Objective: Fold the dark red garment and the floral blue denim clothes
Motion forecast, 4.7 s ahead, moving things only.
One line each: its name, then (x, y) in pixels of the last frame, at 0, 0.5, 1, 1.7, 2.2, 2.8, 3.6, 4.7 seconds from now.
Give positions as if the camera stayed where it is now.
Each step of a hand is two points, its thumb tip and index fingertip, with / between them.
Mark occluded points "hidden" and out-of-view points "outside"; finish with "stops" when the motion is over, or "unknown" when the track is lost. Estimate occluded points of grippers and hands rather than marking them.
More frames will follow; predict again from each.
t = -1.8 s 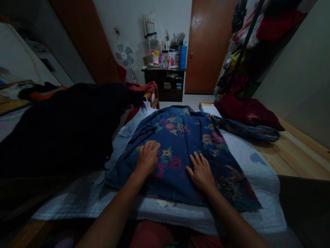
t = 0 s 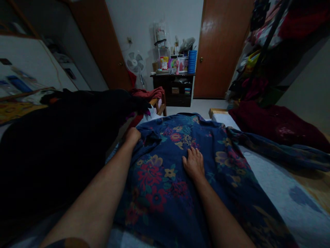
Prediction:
right hand: (184, 156)/(188, 149) (184, 156)/(188, 149) (186, 156)/(191, 145) (186, 156)/(190, 147) (185, 157)/(188, 149) (185, 156)/(188, 150) (185, 157)/(188, 150) (177, 184)/(178, 168)

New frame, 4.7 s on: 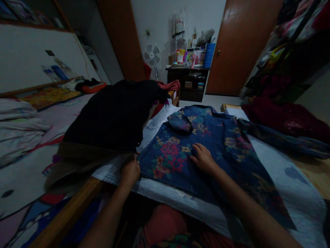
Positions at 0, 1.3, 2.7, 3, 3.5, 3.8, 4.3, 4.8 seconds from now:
left hand: (137, 161)/(138, 156) (173, 172)/(177, 168) (121, 143)/(126, 139) (118, 139)/(121, 137) (153, 150)/(153, 141) (190, 153)/(193, 149) (200, 139)/(199, 130) (182, 121)/(181, 117)
right hand: (192, 156)/(193, 146) (197, 187)/(190, 176) (215, 179)/(211, 173) (216, 179)/(211, 173) (216, 180)/(211, 173) (215, 173)/(211, 173) (202, 129)/(201, 124) (200, 126)/(202, 123)

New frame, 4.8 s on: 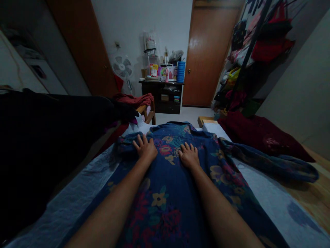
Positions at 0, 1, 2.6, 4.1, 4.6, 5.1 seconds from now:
left hand: (155, 147)/(153, 141) (185, 148)/(182, 141) stops
right hand: (179, 151)/(181, 145) (201, 131)/(203, 131) (198, 137)/(201, 138) (196, 125)/(199, 126) (196, 123)/(199, 124) (200, 125)/(202, 125)

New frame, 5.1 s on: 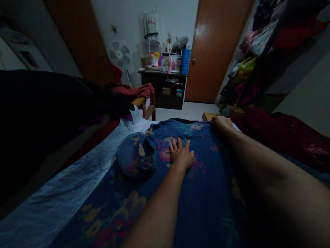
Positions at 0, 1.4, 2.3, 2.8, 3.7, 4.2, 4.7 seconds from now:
blue floral denim shirt: (186, 188) (184, 189) (188, 191) (190, 192) (192, 193) (190, 190) (189, 190)
right hand: (210, 123)/(213, 123) (238, 134)/(239, 136) (298, 179)/(288, 173) unknown

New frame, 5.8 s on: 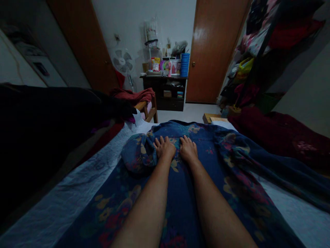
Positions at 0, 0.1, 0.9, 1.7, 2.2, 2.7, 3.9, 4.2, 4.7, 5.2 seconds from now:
left hand: (170, 144)/(166, 137) (170, 144)/(166, 137) (153, 122)/(152, 124) (159, 127)/(156, 126) (160, 127)/(155, 125) unknown

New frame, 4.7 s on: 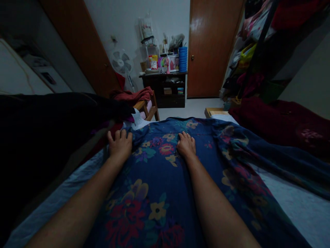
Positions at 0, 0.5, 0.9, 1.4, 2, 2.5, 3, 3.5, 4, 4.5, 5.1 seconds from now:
left hand: (129, 142)/(130, 134) (162, 156)/(160, 145) (163, 149)/(157, 141) (167, 153)/(163, 145) (149, 166)/(144, 155) (144, 169)/(138, 158) (143, 169)/(137, 158) (150, 175)/(145, 163) (166, 214)/(158, 186) (158, 238)/(154, 203) (158, 198)/(158, 194)
right hand: (180, 142)/(179, 134) (180, 141)/(179, 134) (180, 141)/(179, 134) (181, 140)/(179, 134) (178, 141)/(179, 135) (178, 141)/(180, 134) (172, 157)/(175, 146) (169, 194)/(173, 171) (186, 177)/(191, 162) (192, 185)/(191, 174) (195, 185)/(192, 174)

